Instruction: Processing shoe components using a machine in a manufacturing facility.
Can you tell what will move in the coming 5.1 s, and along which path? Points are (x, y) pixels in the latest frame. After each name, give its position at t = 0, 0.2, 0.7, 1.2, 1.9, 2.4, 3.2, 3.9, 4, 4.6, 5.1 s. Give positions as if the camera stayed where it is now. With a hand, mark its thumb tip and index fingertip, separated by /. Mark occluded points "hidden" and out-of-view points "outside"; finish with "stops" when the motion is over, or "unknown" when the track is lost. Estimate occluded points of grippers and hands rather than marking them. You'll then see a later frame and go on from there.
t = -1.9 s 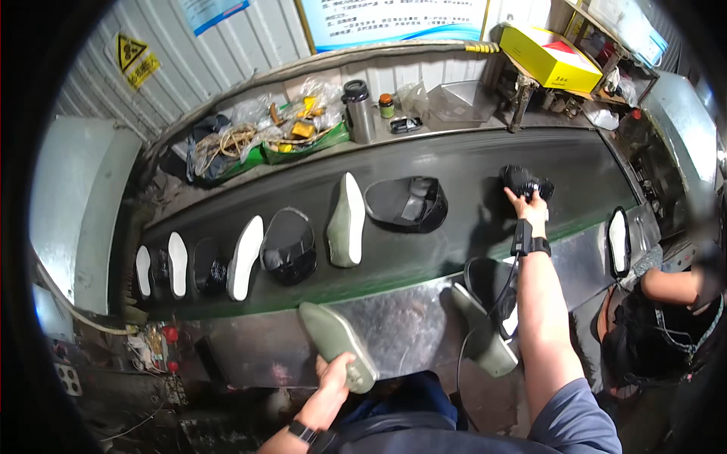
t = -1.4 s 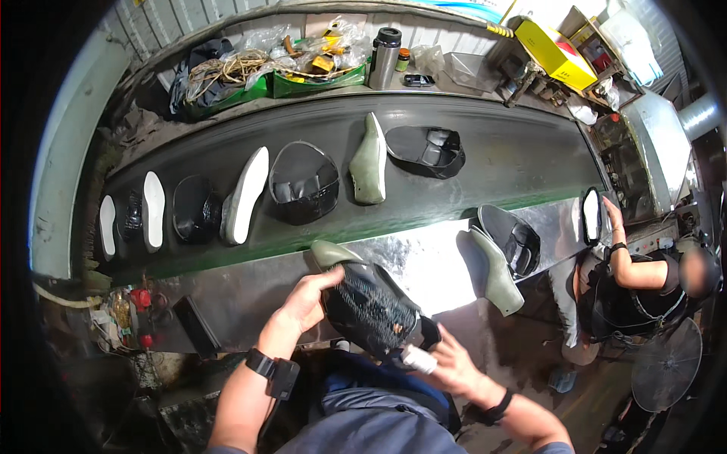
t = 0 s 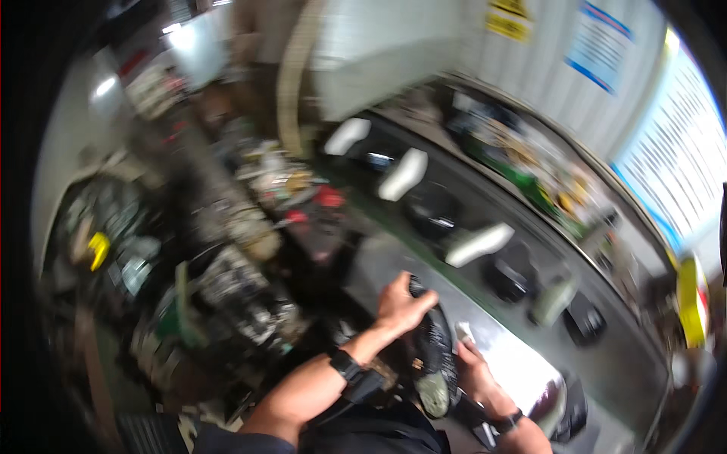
black loafer on a last with white insole: hidden hidden hidden hidden hidden hidden hidden (177, 408) (135, 400) (140, 367) (512, 416)
green shoe last: (433, 393) (338, 400) (119, 344) (122, 308) (135, 313) (138, 314) (138, 314) (138, 314) (138, 314) (138, 314) hidden
glossy black shoe upper: (432, 340) (329, 336) (124, 308) (124, 280) (131, 283) (133, 291) (133, 291) (133, 291) (133, 291) (133, 291) hidden
left hand: (434, 292)/(418, 287) (320, 279)/(308, 278) (113, 287)/(126, 285) (136, 300)/(146, 293) (152, 306)/(160, 300) (208, 395)/(209, 394) (249, 403)/(253, 386) (194, 419)/(182, 394) (144, 403)/(132, 387) (149, 372)/(143, 326) (442, 414)/(455, 372)
right hand: (459, 347)/(457, 338) (373, 330)/(380, 313) (159, 304)/(160, 303) (156, 283)/(154, 280) (161, 278)/(161, 282) (300, 286)/(299, 290) (292, 295)/(297, 294) (215, 284)/(217, 282) (184, 291)/(186, 292) (150, 371)/(151, 350) (537, 415)/(543, 407)

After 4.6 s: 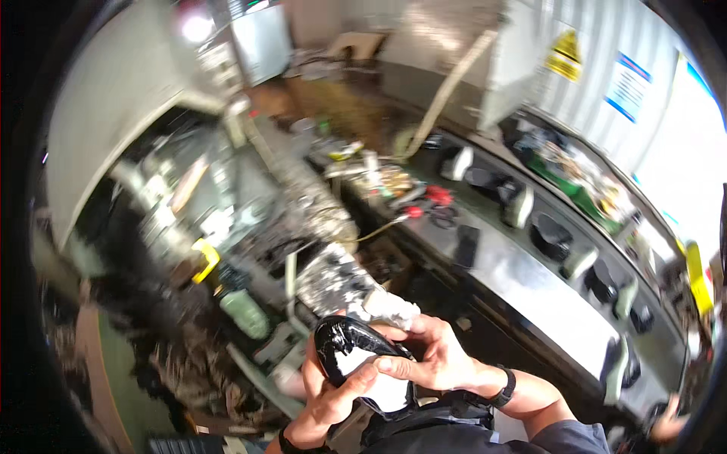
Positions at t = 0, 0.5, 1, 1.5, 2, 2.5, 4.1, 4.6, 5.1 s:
black loafer on a last with white insole: (363, 365) (618, 331) (676, 337) (676, 337) (676, 337) (676, 337) hidden hidden hidden
green shoe last: (626, 297) (626, 297) (626, 297) (626, 297) (628, 305) (608, 325) (613, 310) (595, 356) (600, 333)
glossy black shoe upper: (642, 318) (642, 318) (642, 318) (652, 316) (648, 346) (645, 321) (595, 343) (591, 332) (588, 313)
left hand: (374, 368)/(344, 309) (582, 340)/(584, 306) (551, 318)/(547, 307) (608, 323)/(606, 316) (620, 328)/(618, 303) (577, 362)/(587, 363) (598, 322)/(593, 323) (590, 312)/(582, 310) (578, 293)/(570, 288)
right hand: (376, 365)/(368, 338) (630, 330)/(628, 330) (648, 337)/(656, 348) (657, 329)/(655, 331) (647, 360)/(644, 362) (646, 357)/(644, 347) (559, 381)/(573, 372) (560, 370)/(586, 364) (584, 346)/(588, 337)

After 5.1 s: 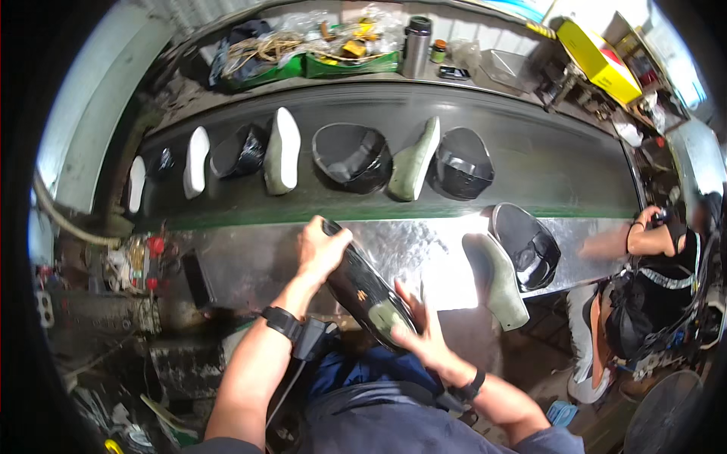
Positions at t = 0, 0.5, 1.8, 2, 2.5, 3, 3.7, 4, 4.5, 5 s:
green shoe last: (387, 321) (224, 450) outside stops
glossy black shoe upper: (358, 284) (171, 437) outside (142, 453) outside stops
left hand: (348, 233)/(334, 230) (157, 375)/(155, 371) (170, 451)/(169, 445) (171, 451)/(171, 444) (173, 453)/(172, 447) outside (232, 419)/(230, 414) (235, 432)/(226, 430) outside (147, 446)/(152, 429)
right hand: (392, 324)/(409, 282) (200, 389)/(198, 379) (148, 428)/(147, 423) (150, 428)/(150, 424) (147, 423)/(150, 420) (247, 336)/(249, 336) (187, 333)/(192, 326) (166, 358)/(169, 357) outside outside

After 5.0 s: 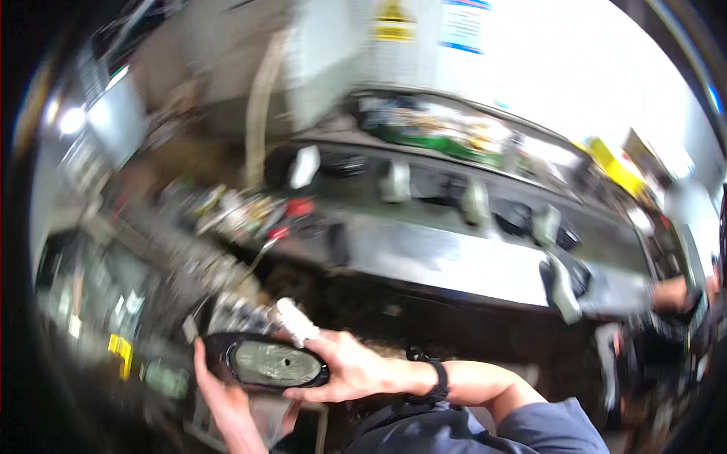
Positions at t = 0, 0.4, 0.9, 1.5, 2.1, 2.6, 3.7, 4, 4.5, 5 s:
green shoe last: (276, 363) (553, 253) (602, 224) stops
glossy black shoe upper: (227, 356) (547, 247) (607, 224) stops
green shoe last: (546, 225) (546, 225) (546, 225) (557, 222) (518, 213) (467, 219) (455, 230) (459, 286) (470, 314) (459, 305)
glossy black shoe upper: (566, 236) (566, 236) (566, 236) (566, 236) (545, 229) (496, 231) (469, 258) (455, 252) (461, 282) (439, 264)
left hand: (196, 343)/(216, 333) (411, 296)/(400, 284) (449, 267)/(443, 266) (424, 270)/(420, 270) (513, 238)/(511, 237) (495, 234)/(498, 236) (451, 228)/(457, 240) (444, 226)/(436, 228) (460, 261)/(441, 258) (426, 235)/(416, 239)
right hand: (300, 391)/(290, 339) (565, 259)/(560, 257) (582, 252)/(576, 257) (539, 248)/(562, 234) (544, 240)/(553, 242) (507, 255)/(512, 247) (473, 308)/(481, 291) (455, 303)/(478, 278) (469, 331)/(482, 297) (466, 281)/(469, 270)

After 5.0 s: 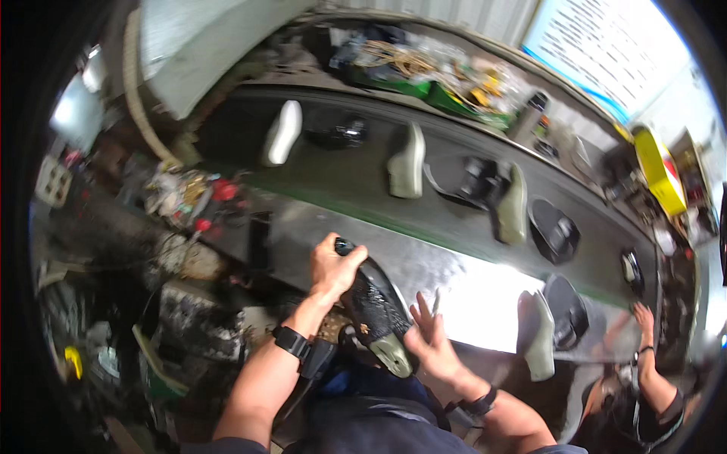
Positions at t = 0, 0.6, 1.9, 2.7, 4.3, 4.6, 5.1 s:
green shoe last: (391, 354) (200, 397) (142, 396) (139, 397) (133, 398) stops
glossy black shoe upper: (370, 301) (162, 390) (116, 377) stops
left hand: (362, 250)/(349, 253) (135, 345)/(141, 345) (138, 388)/(142, 386) (132, 388)/(135, 375) (233, 436)/(222, 428) (274, 444)/(264, 436) unknown
right hand: (401, 336)/(422, 303) (188, 386)/(199, 371) (131, 360)/(132, 360) (136, 357)/(139, 360) (250, 304)/(254, 305) (227, 317)/(232, 310) (159, 420)/(158, 416)

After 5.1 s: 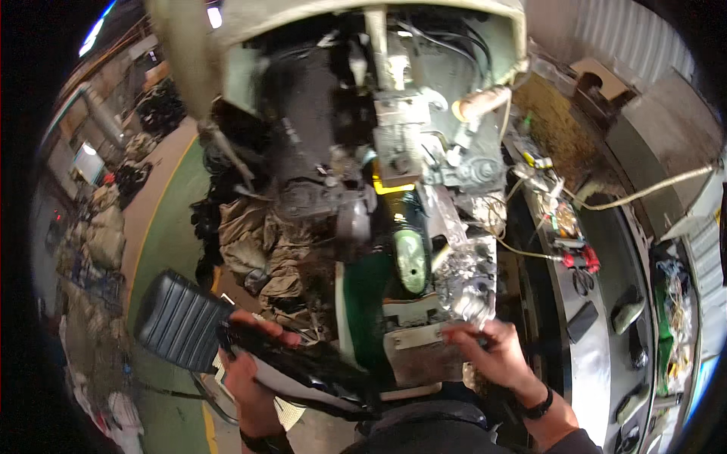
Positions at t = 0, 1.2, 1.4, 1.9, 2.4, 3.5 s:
green shoe last: (298, 387) outside hidden hidden hidden hidden
glossy black shoe upper: (298, 365) outside hidden hidden hidden hidden
green shoe last: hidden outside outside outside (618, 448) (645, 430)
glossy black shoe upper: hidden outside outside outside outside (628, 436)
left hand: (244, 349)/(246, 316) outside/(624, 437) outside outside/(610, 451) (607, 453)/(604, 440) (640, 427)/(635, 435)
right hand: (456, 340)/(451, 332) outside unknown

